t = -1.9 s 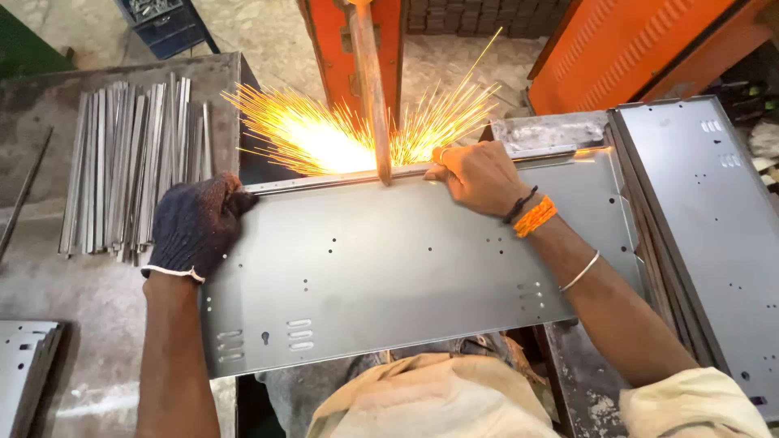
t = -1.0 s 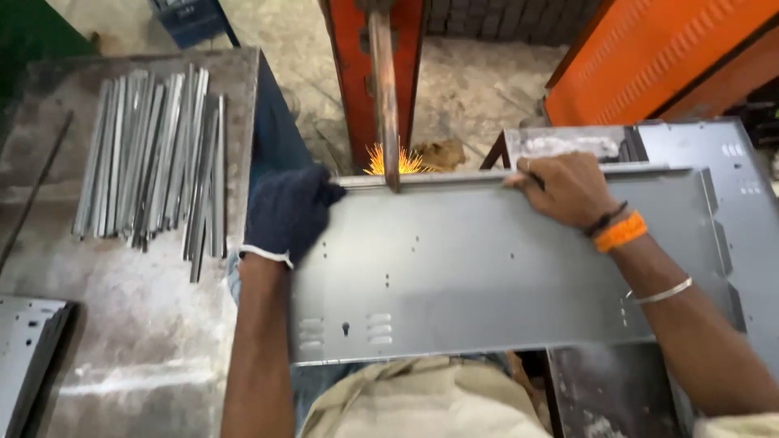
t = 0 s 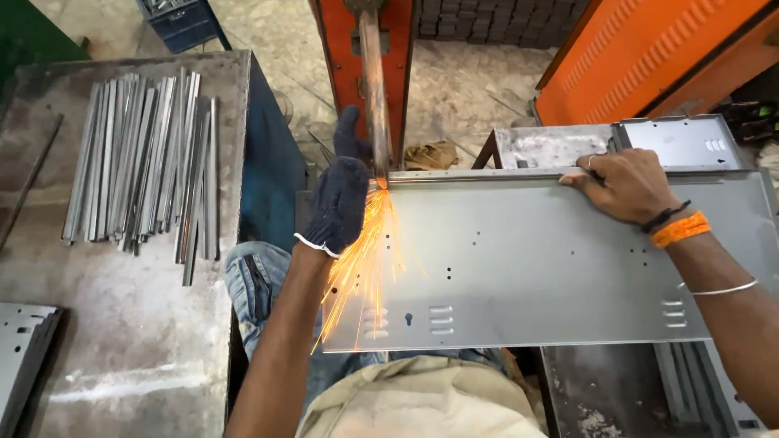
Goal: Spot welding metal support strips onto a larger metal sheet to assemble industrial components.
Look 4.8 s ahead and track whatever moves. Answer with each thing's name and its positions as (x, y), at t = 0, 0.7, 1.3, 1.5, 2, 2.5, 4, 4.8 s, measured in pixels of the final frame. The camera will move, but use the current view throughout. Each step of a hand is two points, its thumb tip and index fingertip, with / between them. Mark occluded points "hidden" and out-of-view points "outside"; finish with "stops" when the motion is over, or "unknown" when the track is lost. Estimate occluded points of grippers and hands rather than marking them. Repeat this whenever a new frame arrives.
grey vented sheet metal panel: (542, 259) (351, 251) (321, 263) (316, 247) (230, 273) (205, 281) (298, 336) outside
long metal guide bar: (536, 174) (369, 154) (318, 186) (315, 186) (231, 185) (219, 206) (425, 235) (311, 269)
thin metal support strip: (536, 181) (369, 162) (317, 192) (314, 193) (231, 192) (219, 214) (300, 263) (69, 416)
left hand: (356, 169)/(362, 173) (209, 179)/(186, 183) (368, 187)/(352, 186) (367, 189)/(356, 183) (303, 185)/(274, 188) (287, 212)/(256, 213) (354, 278)/(330, 257) (51, 410)/(33, 408)
right hand: (566, 180)/(581, 169) (470, 154)/(483, 153) (435, 173)/(451, 175) (432, 178)/(449, 177) (433, 174)/(438, 166) (438, 189)/(433, 186) (451, 239)/(478, 237) (377, 281)/(389, 277)

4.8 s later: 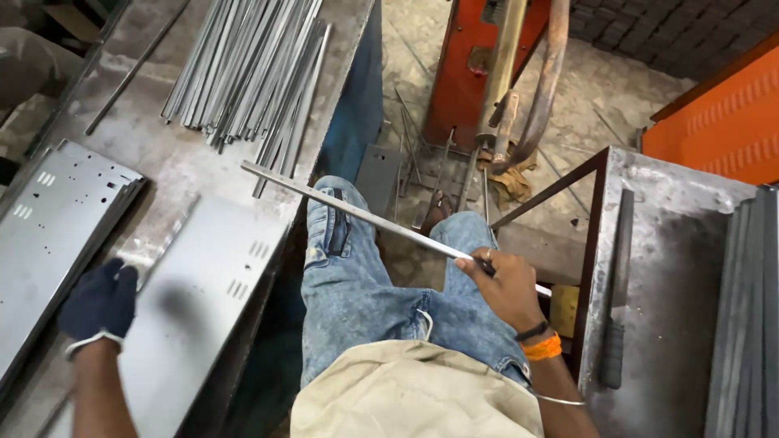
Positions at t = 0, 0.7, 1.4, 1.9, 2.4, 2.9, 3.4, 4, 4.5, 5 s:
grey vented sheet metal panel: (177, 328) hidden hidden hidden hidden hidden (209, 274) stops
grey vented sheet metal panel: outside outside outside outside outside (726, 292) (682, 229) (478, 182) (489, 180) (499, 172)
long metal guide bar: (396, 227) (643, 331) outside outside (762, 315) outside outside (635, 196) (612, 142) (555, 83)
left hand: (132, 270)/(117, 262) (580, 298)/(588, 298) (603, 321)/(603, 326) (630, 347)/(627, 352) (755, 417)/(748, 394) (654, 315)/(670, 291) (586, 285)/(593, 247) (385, 226)/(389, 188) (383, 160)/(400, 55) (391, 61)/(397, 54)
right hand: (459, 263)/(468, 263) (627, 316)/(645, 320) (762, 360)/outside outside (744, 311)/(750, 316) outside (771, 267)/(746, 252) (616, 225)/(624, 217) (597, 145)/(600, 136) (548, 92)/(574, 104)

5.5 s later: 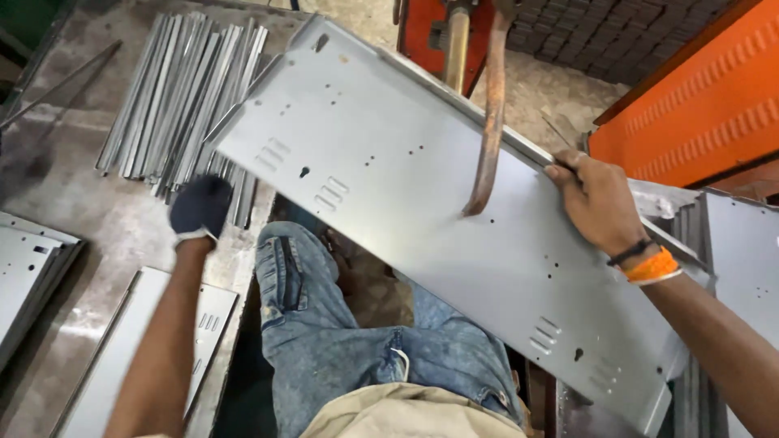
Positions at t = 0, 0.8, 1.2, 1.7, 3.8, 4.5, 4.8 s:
grey vented sheet metal panel: (450, 225) (458, 225) (460, 219) (460, 222) (473, 222) (472, 220) (458, 207)
long metal guide bar: (536, 155) (530, 149) (531, 145) (531, 147) (507, 132) (500, 129) (488, 124)
thin metal support strip: hidden hidden (228, 194) (227, 204) (307, 186) (498, 138) (481, 131)
left hand: (229, 187)/(224, 185) (224, 215)/(216, 221) (242, 241)/(237, 227) (226, 226)/(206, 231) (125, 214)/(130, 209) (333, 119)/(325, 88) (298, 111)/(293, 100)
right hand: (549, 167)/(551, 161) (550, 168)/(557, 156) (549, 162)/(555, 156) (548, 163)/(552, 155) (528, 137)/(525, 124) (520, 142)/(520, 126) (518, 136)/(519, 120)

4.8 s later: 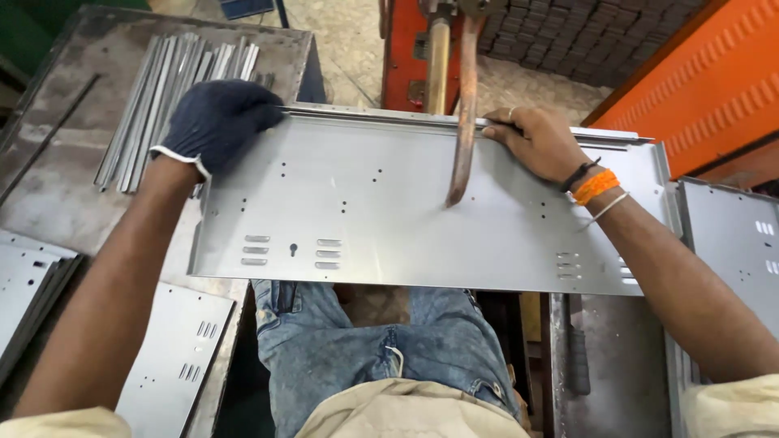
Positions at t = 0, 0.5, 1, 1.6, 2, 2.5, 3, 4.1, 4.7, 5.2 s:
grey vented sheet metal panel: (432, 201) (437, 199) (436, 198) (438, 204) (436, 214) (445, 287) (450, 304) (554, 304) (592, 303) (406, 290)
long metal guide bar: (456, 120) (452, 121) (450, 122) (459, 125) (456, 127) (472, 194) (476, 212) (570, 212) (598, 217) (443, 198)
thin metal support strip: (450, 128) (446, 129) (445, 129) (453, 133) (449, 134) (471, 202) (474, 219) (568, 219) (596, 224) (441, 205)
left hand: (275, 113)/(271, 103) (264, 83)/(280, 77) (276, 96)/(286, 80) (299, 113)/(294, 107) (294, 120)/(280, 113) (296, 187)/(282, 172) (292, 210)/(298, 192) (400, 194)/(415, 162) (413, 204)/(407, 195) (276, 190)/(254, 184)
right hand: (486, 131)/(488, 117) (486, 128)/(488, 125) (490, 133)/(497, 139) (486, 131)/(495, 132) (486, 137)/(503, 139) (498, 202)/(520, 204) (494, 222)/(514, 224) (578, 220)/(603, 212) (610, 227)/(644, 223) (535, 216)/(551, 221)

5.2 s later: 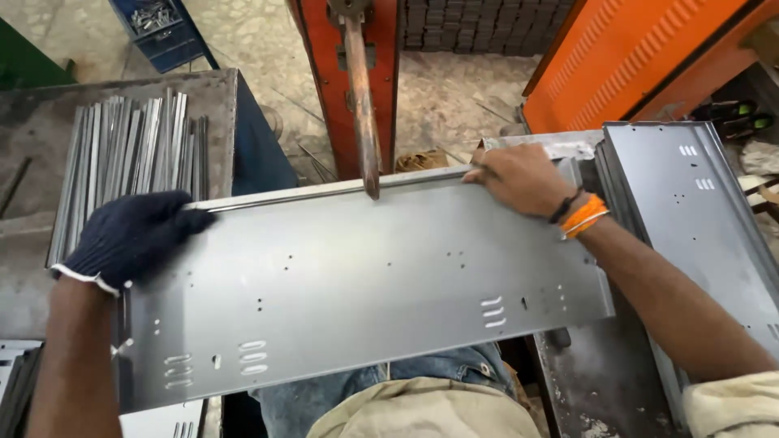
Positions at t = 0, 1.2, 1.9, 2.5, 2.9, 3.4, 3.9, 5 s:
grey vented sheet metal panel: (365, 277) (298, 291) (226, 309) (298, 338) (309, 343) (283, 358) outside hidden
long metal guide bar: (377, 181) (306, 198) (227, 216) (338, 249) (351, 262) (449, 247) (342, 260) (673, 287)
thin metal support strip: (377, 189) (306, 205) (227, 223) (296, 265) (309, 277) (247, 296) outside hidden
left hand: (212, 214)/(192, 215) (354, 200)/(319, 205) (279, 224)/(243, 230) (353, 261)/(318, 268) (346, 293)/(325, 266) (285, 284)/(278, 270) outside (505, 292)/(514, 291)
right hand: (469, 177)/(486, 177) (407, 187)/(414, 178) (433, 188)/(419, 159) (426, 264)/(427, 229) (425, 255)/(420, 235) (493, 251)/(506, 245) (416, 280)/(426, 276) (661, 274)/(656, 269)

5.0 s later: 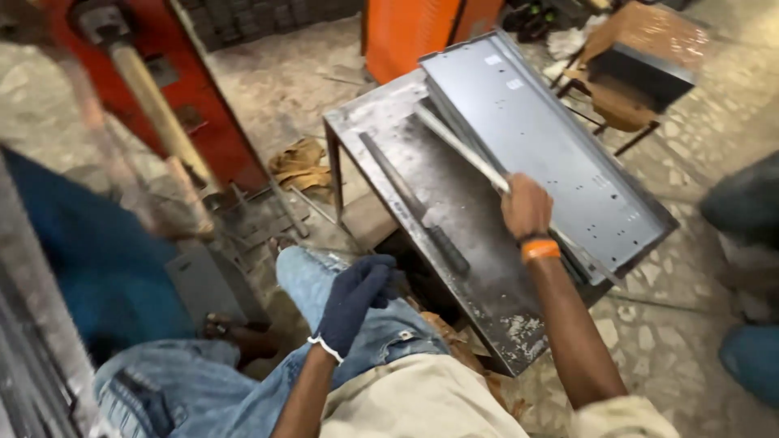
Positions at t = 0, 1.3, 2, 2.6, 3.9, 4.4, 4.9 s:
grey vented sheet metal panel: (548, 152) (321, 185) (151, 294) (150, 272) (164, 258) (175, 247) (199, 255)
long metal guide bar: (517, 195) (411, 126) (377, 144) (174, 177) (185, 143) (168, 146) (166, 150)
thin metal support strip: hidden hidden hidden hidden (0, 398) outside hidden
left hand: (382, 270)/(392, 264) (313, 245)/(297, 217) (45, 324)/(17, 297) (48, 313)/outside (49, 415)/(37, 436) outside unknown
right hand: (505, 188)/(501, 184) (412, 151)/(403, 150) (356, 136)/(354, 136) (163, 187)/(191, 159) (201, 145)/(217, 145) (175, 145)/(189, 137) (167, 141)/(190, 132)

